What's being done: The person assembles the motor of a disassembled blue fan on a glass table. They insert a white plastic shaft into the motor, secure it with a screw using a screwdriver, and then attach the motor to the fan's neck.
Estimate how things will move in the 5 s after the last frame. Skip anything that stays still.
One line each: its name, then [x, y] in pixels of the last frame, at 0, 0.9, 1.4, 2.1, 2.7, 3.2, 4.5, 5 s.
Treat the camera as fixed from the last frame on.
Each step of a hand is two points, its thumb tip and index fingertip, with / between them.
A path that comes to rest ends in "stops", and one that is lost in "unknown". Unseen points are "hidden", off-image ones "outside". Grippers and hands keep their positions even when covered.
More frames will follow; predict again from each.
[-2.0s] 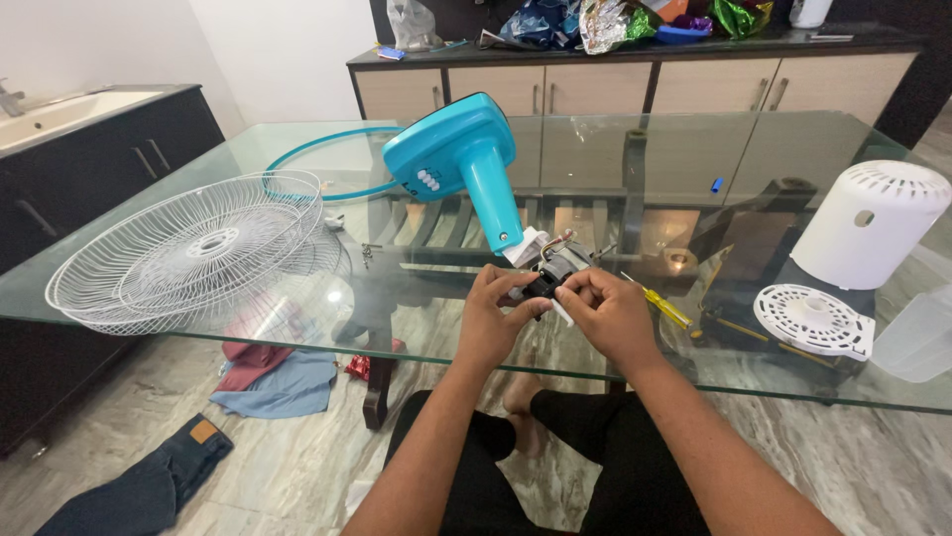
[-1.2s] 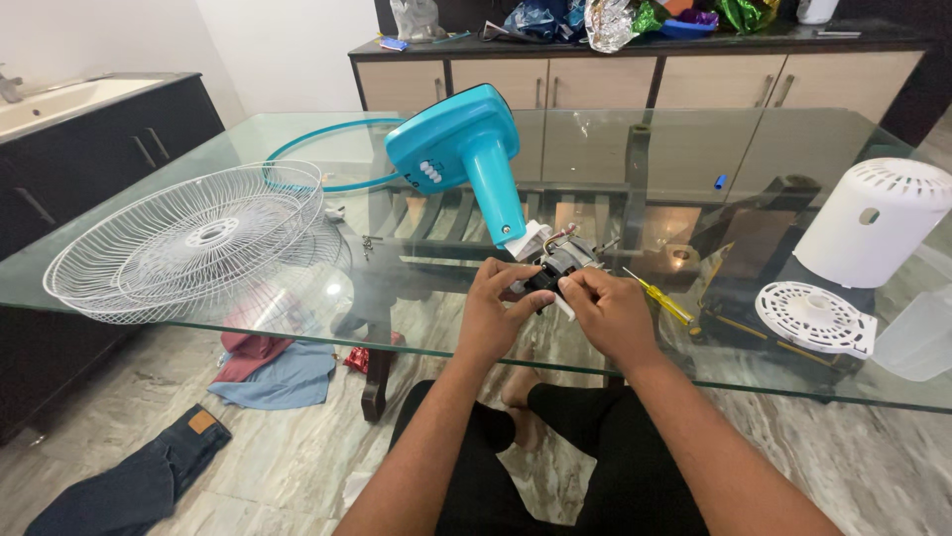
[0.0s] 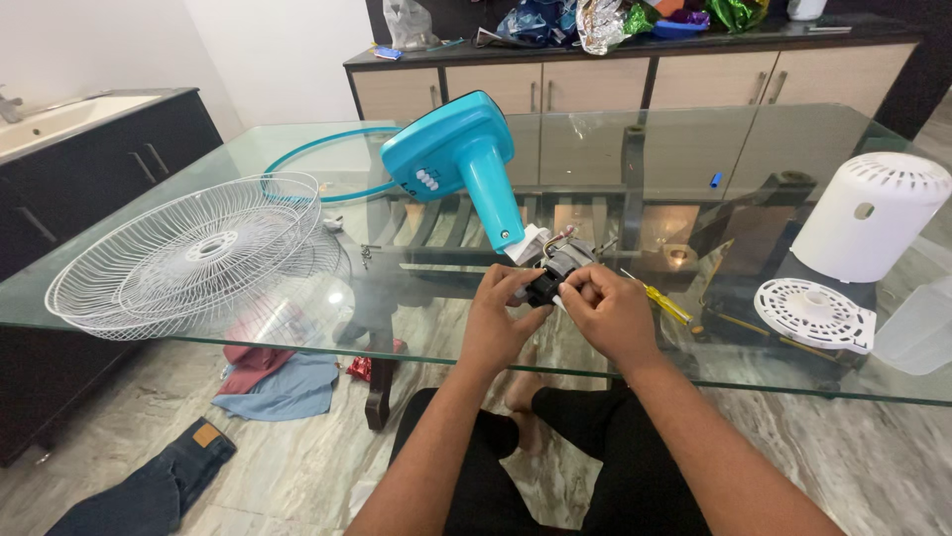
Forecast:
yellow screwdriver: [662, 301] [662, 301] [662, 301] [662, 301] [662, 301] [662, 301] [603, 318] [606, 318]
right hand: [565, 290]/[572, 290] [564, 291]/[572, 294] [566, 290]/[572, 292] [567, 292]/[574, 293] [565, 290]/[573, 293] [688, 289]/[688, 281] [620, 338]/[619, 316] [623, 337]/[620, 316]

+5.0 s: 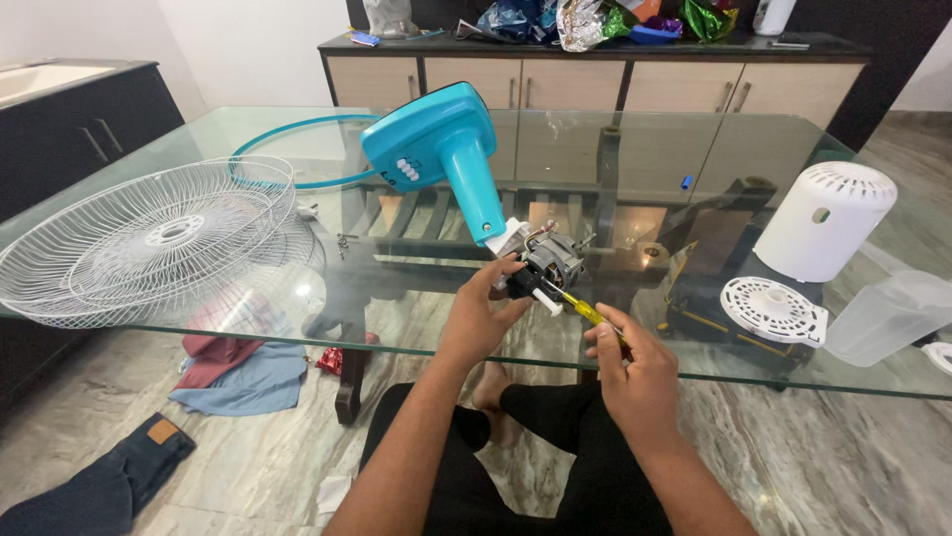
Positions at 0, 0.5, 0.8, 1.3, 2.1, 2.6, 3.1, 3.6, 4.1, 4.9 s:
yellow screwdriver: [583, 308] [583, 310] [584, 309] [587, 310] [591, 304] [579, 307] [570, 311] [572, 317] [557, 313] [552, 309]
left hand: [529, 304]/[520, 266] [529, 303]/[521, 265] [531, 303]/[521, 265] [529, 303]/[522, 264] [528, 304]/[516, 266] [543, 311]/[525, 243] [533, 303]/[531, 243] [533, 308]/[499, 233] [535, 306]/[521, 257] [535, 309]/[520, 256]
right hand: [600, 327]/[597, 307] [599, 327]/[596, 307] [601, 328]/[597, 307] [602, 325]/[597, 305] [597, 314]/[615, 297] [599, 313]/[592, 314] [584, 319]/[583, 325] [580, 324]/[585, 311] [557, 337]/[558, 309] [551, 329]/[557, 312]

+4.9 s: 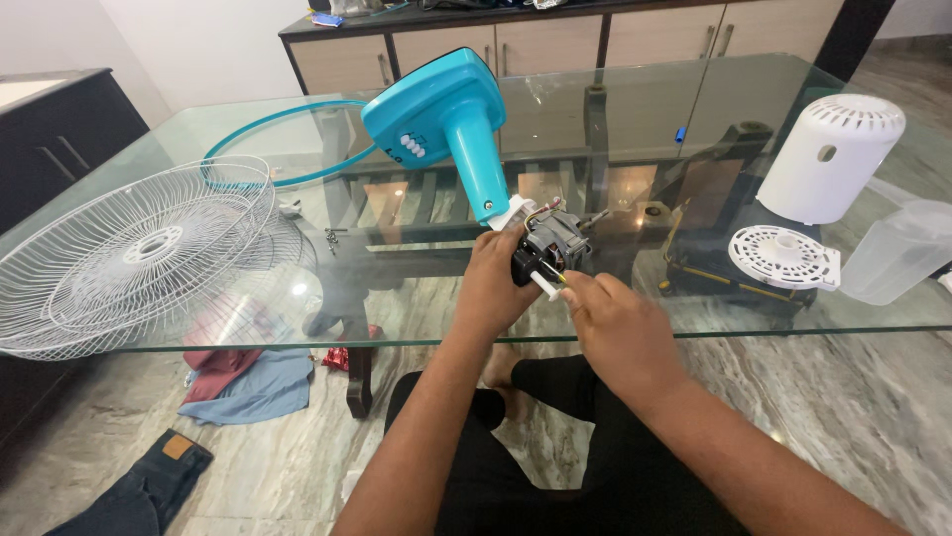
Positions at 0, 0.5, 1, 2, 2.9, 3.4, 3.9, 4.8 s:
blue fan base with neck: [446, 119] [446, 119] [446, 119] [446, 119] [446, 119] [446, 119] [432, 135] [452, 113]
fan motor with black gearbox and white shaft: [549, 246] [549, 243] [551, 246] [551, 241] [548, 239] [545, 239] [544, 243] [526, 242]
yellow screwdriver: [565, 278] [565, 278] [563, 282] [569, 275] [566, 273] [567, 275] [556, 278] [608, 253]
left hand: [544, 279]/[523, 225] [541, 280]/[521, 225] [545, 278]/[523, 223] [542, 278]/[522, 223] [543, 276]/[518, 224] [541, 276]/[517, 227] [538, 275]/[514, 228] [523, 269]/[494, 238]
right hand: [566, 299]/[571, 281] [575, 278]/[561, 283] [561, 295]/[562, 278] [578, 266]/[563, 272] [567, 285]/[561, 283] [561, 285]/[563, 273] [561, 271]/[550, 272] [610, 227]/[625, 225]

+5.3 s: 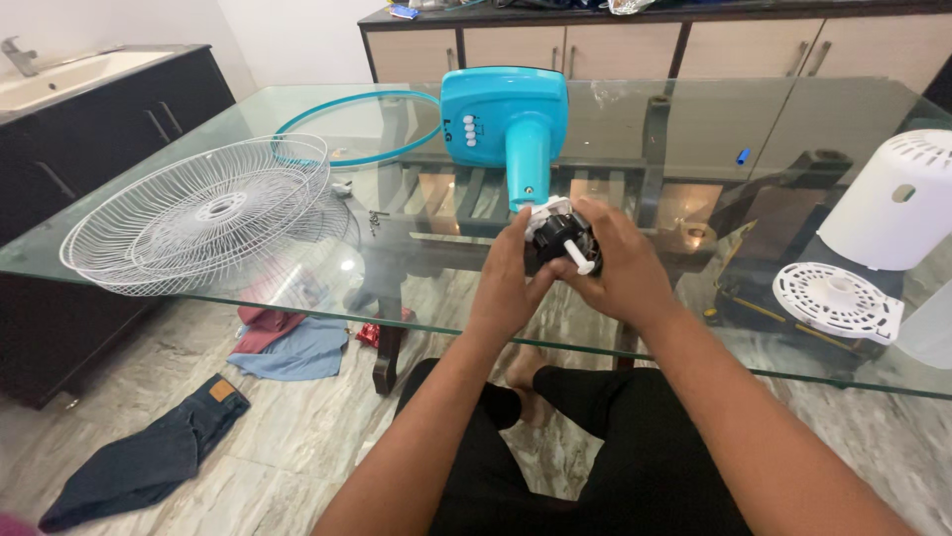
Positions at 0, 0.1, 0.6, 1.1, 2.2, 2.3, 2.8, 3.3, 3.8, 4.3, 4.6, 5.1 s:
blue fan base with neck: [509, 128] [506, 131] [560, 105] [571, 104] [559, 109] [572, 108] [573, 108] [566, 106] [561, 104] [567, 107] [567, 109] [589, 104]
fan motor with black gearbox and white shaft: [562, 241] [562, 239] [573, 223] [587, 226] [605, 231] [614, 235] [590, 242] [586, 244] [585, 243] [582, 244] [577, 247] [597, 239]
yellow screwdriver: [650, 284] [653, 286] [669, 298] stops
left hand: [559, 266]/[525, 207] [555, 262]/[524, 207] [558, 216]/[567, 172] [577, 214]/[587, 181] [597, 218]/[604, 186] [609, 227]/[620, 190] [572, 247]/[561, 191] [354, 227]/[353, 213] [372, 231]/[363, 220] [371, 221]/[367, 218] [462, 232]/[459, 225] [607, 248]/[605, 231]
right hand: [549, 262]/[576, 199] [556, 245]/[570, 199] [573, 211]/[585, 206] [593, 217]/[603, 179] [621, 246]/[647, 200] [630, 240]/[653, 196] [619, 248]/[646, 200] [618, 247]/[647, 206] stops

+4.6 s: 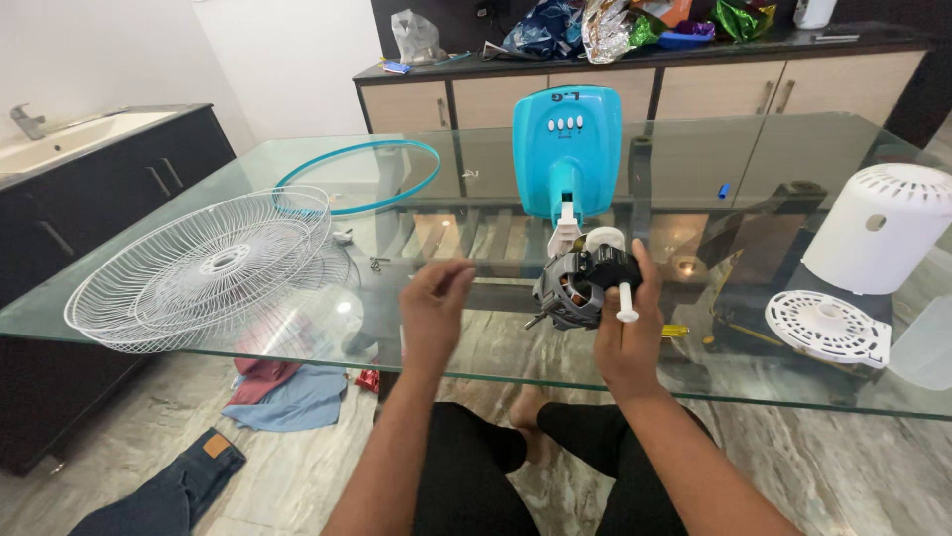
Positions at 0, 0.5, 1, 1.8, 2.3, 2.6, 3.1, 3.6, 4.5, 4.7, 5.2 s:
blue fan base with neck: [567, 156] [588, 152] [594, 152] [593, 152] [594, 152] [592, 152] [593, 150] [585, 151] [577, 146] [578, 151] [568, 148]
fan motor with black gearbox and white shaft: [583, 284] [603, 278] [606, 277] [605, 277] [608, 277] [606, 276] [609, 276] [605, 278] [601, 297] [600, 301] [592, 304]
left hand: [469, 272]/[466, 265] [613, 287]/[611, 271] [610, 278]/[614, 268] [619, 271]/[600, 260] [621, 272]/[613, 255] [618, 270]/[608, 262] [612, 271]/[616, 251] [611, 277]/[617, 252] [599, 301]/[621, 284] [602, 302]/[621, 286] [608, 307]/[612, 287]
right hand: [615, 285]/[640, 245] [617, 289]/[645, 245] [621, 290]/[645, 247] [623, 289]/[647, 247] [624, 289]/[647, 247] [623, 289]/[648, 244] [624, 287]/[647, 244] [619, 286]/[644, 247] [607, 314]/[638, 271] [621, 328]/[639, 278] [620, 340]/[631, 280]

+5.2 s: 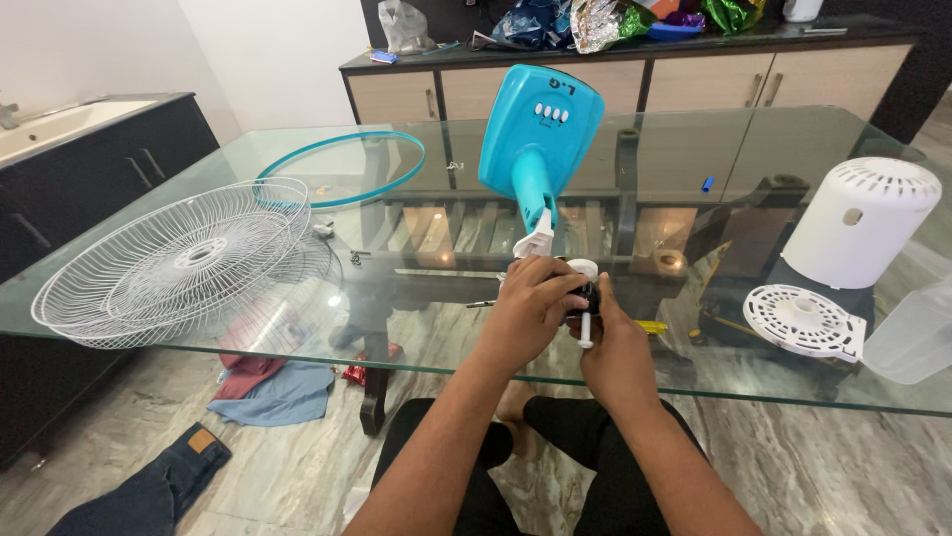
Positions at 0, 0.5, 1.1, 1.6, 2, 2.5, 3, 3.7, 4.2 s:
blue fan base with neck: [540, 141] [536, 144] [541, 139] [545, 142] [499, 144] [502, 144] [495, 147] [471, 147] [464, 151]
fan motor with black gearbox and white shaft: [565, 298] [561, 300] [553, 295] [547, 299] [542, 293] [548, 297] [545, 296] [552, 297] [552, 299]
yellow screwdriver: [650, 326] [650, 326] [650, 326] [650, 326] [613, 321] [630, 325] [631, 323] [638, 325] [639, 332]
left hand: [579, 300]/[584, 281] [581, 306]/[571, 274] [584, 313]/[567, 285] [578, 319]/[562, 288] [586, 308]/[569, 278] [596, 306]/[572, 271] [592, 304]/[581, 270] [598, 300]/[575, 263] [601, 297]/[575, 268]
right hand: [593, 333]/[605, 274] [598, 322]/[595, 279] [592, 309]/[592, 285] [581, 316]/[584, 289] [608, 309]/[608, 295] [631, 333]/[638, 326] [651, 332]/[631, 325] [639, 334]/[636, 315] [635, 339]/[635, 319]

